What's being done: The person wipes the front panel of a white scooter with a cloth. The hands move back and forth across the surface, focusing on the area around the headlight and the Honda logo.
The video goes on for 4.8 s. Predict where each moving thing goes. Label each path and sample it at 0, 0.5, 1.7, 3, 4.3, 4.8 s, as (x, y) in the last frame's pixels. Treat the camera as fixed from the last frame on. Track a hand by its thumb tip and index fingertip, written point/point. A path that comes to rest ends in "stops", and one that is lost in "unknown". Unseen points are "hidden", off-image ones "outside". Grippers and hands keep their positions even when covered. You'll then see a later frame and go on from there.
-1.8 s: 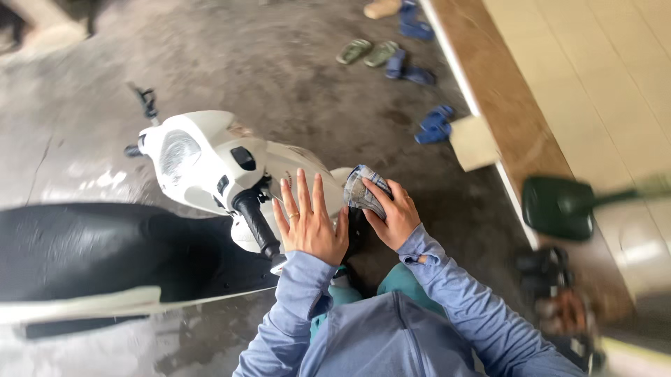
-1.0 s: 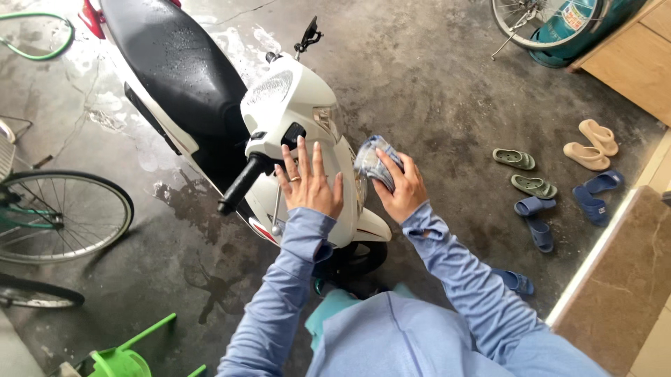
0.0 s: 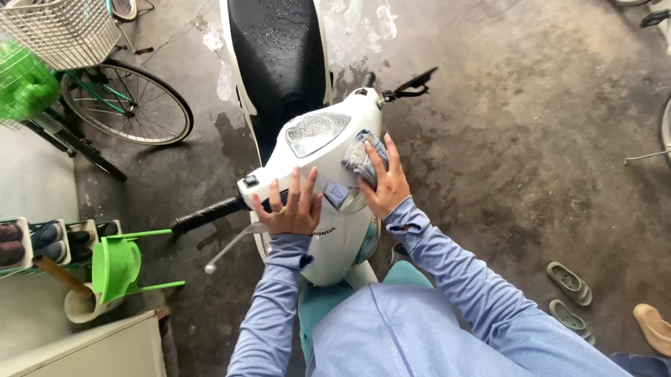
gray-blue cloth: (364, 158) (357, 119) (343, 35) outside outside outside
white scooter handlebar: (321, 153) (325, 123) (303, 123) stops
left hand: (320, 196)/(316, 171) (312, 154)/(300, 127) (334, 80)/(308, 57) outside outside outside
right hand: (358, 180)/(367, 145) (355, 143)/(359, 103) (349, 58)/(342, 24) outside outside outside

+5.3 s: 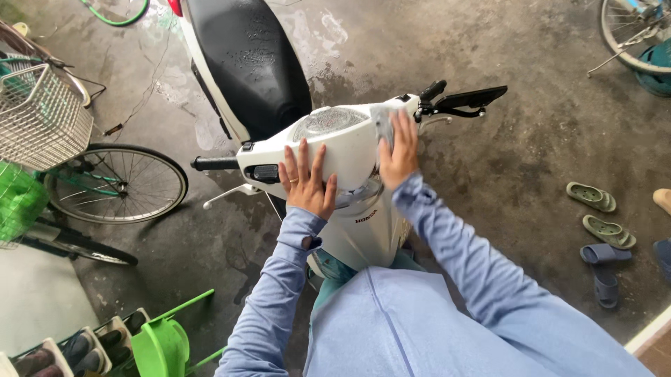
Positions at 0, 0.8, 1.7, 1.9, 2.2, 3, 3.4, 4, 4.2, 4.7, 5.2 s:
gray-blue cloth: (385, 127) (351, 137) (371, 186) (347, 130) (365, 167) (351, 144) (355, 128) (373, 134) (367, 100) (376, 148) (375, 118)
left hand: (337, 177)/(323, 146) (338, 177)/(325, 149) (332, 179)/(316, 152) stops
right hand: (383, 138)/(393, 112) (347, 161)/(339, 131) (366, 214)/(364, 184) (344, 153)/(339, 125) (359, 192)/(354, 165) (346, 170)/(336, 141) (350, 143)/(348, 112) (372, 149)/(371, 120) (364, 113)/(365, 88) (372, 167)/(375, 137) (373, 129)/(377, 102)

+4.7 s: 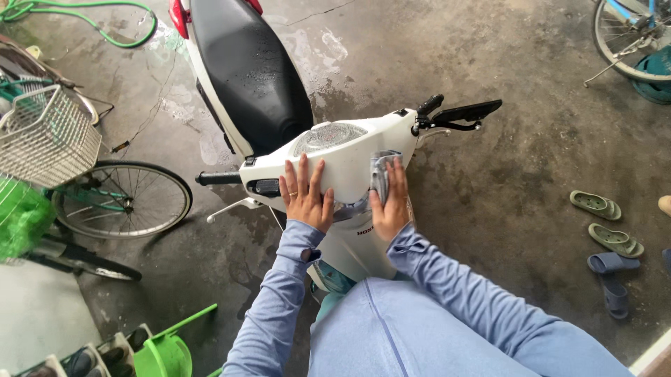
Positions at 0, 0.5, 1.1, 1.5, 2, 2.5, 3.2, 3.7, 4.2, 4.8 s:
gray-blue cloth: (383, 175) (391, 147) (345, 159) (350, 139) (360, 165) (364, 166) (357, 186) (350, 149) (354, 177) (356, 151)
right hand: (372, 191)/(385, 165) (386, 156)/(398, 133) (341, 184)/(335, 154) (344, 161)/(342, 132) (347, 189)/(344, 161) (349, 189)/(349, 160) (348, 212)/(346, 186) (339, 173)/(337, 141) (346, 199)/(341, 175) (348, 171)/(347, 141)

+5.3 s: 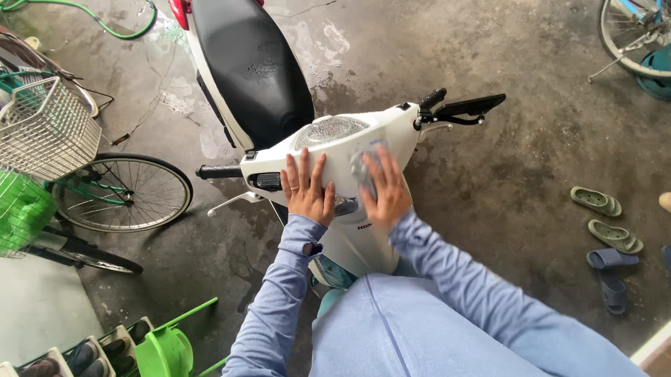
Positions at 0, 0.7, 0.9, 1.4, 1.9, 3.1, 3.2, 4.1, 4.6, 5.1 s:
gray-blue cloth: (368, 165) (387, 169) (397, 153) (375, 157) (349, 155) (365, 184) (354, 152) (358, 142) (371, 163) (384, 130)
right hand: (361, 184)/(362, 156) (380, 179)/(390, 152) (390, 163)/(406, 142) (367, 168)/(374, 141) (343, 177)/(339, 148) (354, 207)/(358, 180) (348, 172)/(347, 142) (350, 156)/(352, 126) (365, 183)/(371, 153) (381, 141)/(391, 115)

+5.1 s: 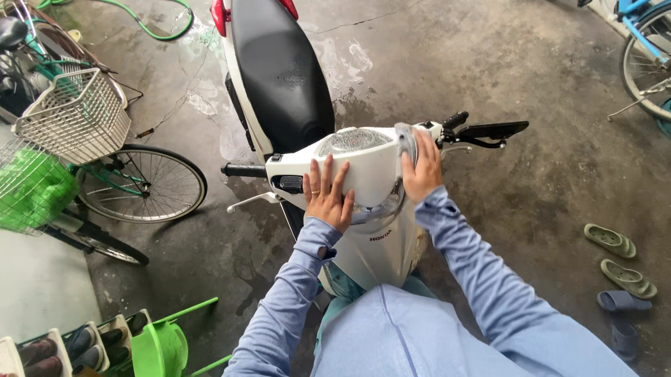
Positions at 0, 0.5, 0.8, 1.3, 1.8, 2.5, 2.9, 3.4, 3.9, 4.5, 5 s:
gray-blue cloth: (407, 145) (404, 169) (412, 159) (407, 181) (404, 151) (377, 152) (374, 143) (380, 165) (374, 161) (377, 176) (380, 155)
right hand: (403, 155)/(414, 131) (395, 180)/(409, 157) (403, 170)/(418, 148) (402, 192)/(417, 169) (395, 162)/(405, 138) (364, 174)/(365, 145) (365, 169)/(367, 139) (368, 184)/(374, 156) (367, 181)/(368, 152) (367, 196)/(370, 166) (372, 173)/(376, 143)

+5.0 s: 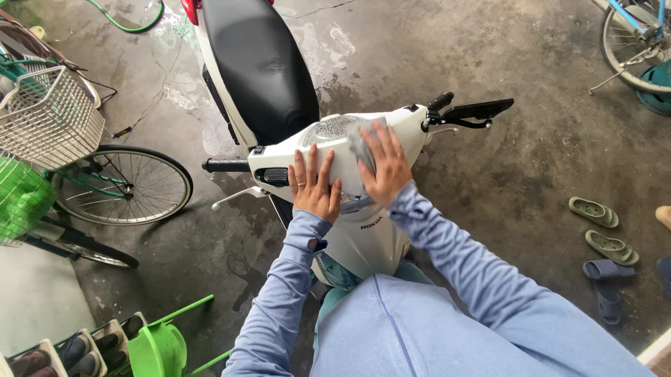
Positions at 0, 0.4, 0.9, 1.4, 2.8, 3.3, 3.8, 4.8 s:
gray-blue cloth: (366, 142) (372, 137) (384, 157) (404, 149) (362, 137) (360, 161) (373, 192) (369, 166)
right hand: (358, 161)/(360, 130) (364, 152)/(371, 120) (376, 173)/(386, 140) (398, 159)/(413, 136) (354, 160)/(353, 129) (355, 181)/(353, 151) (365, 215)/(372, 187) (355, 183)/(356, 157)

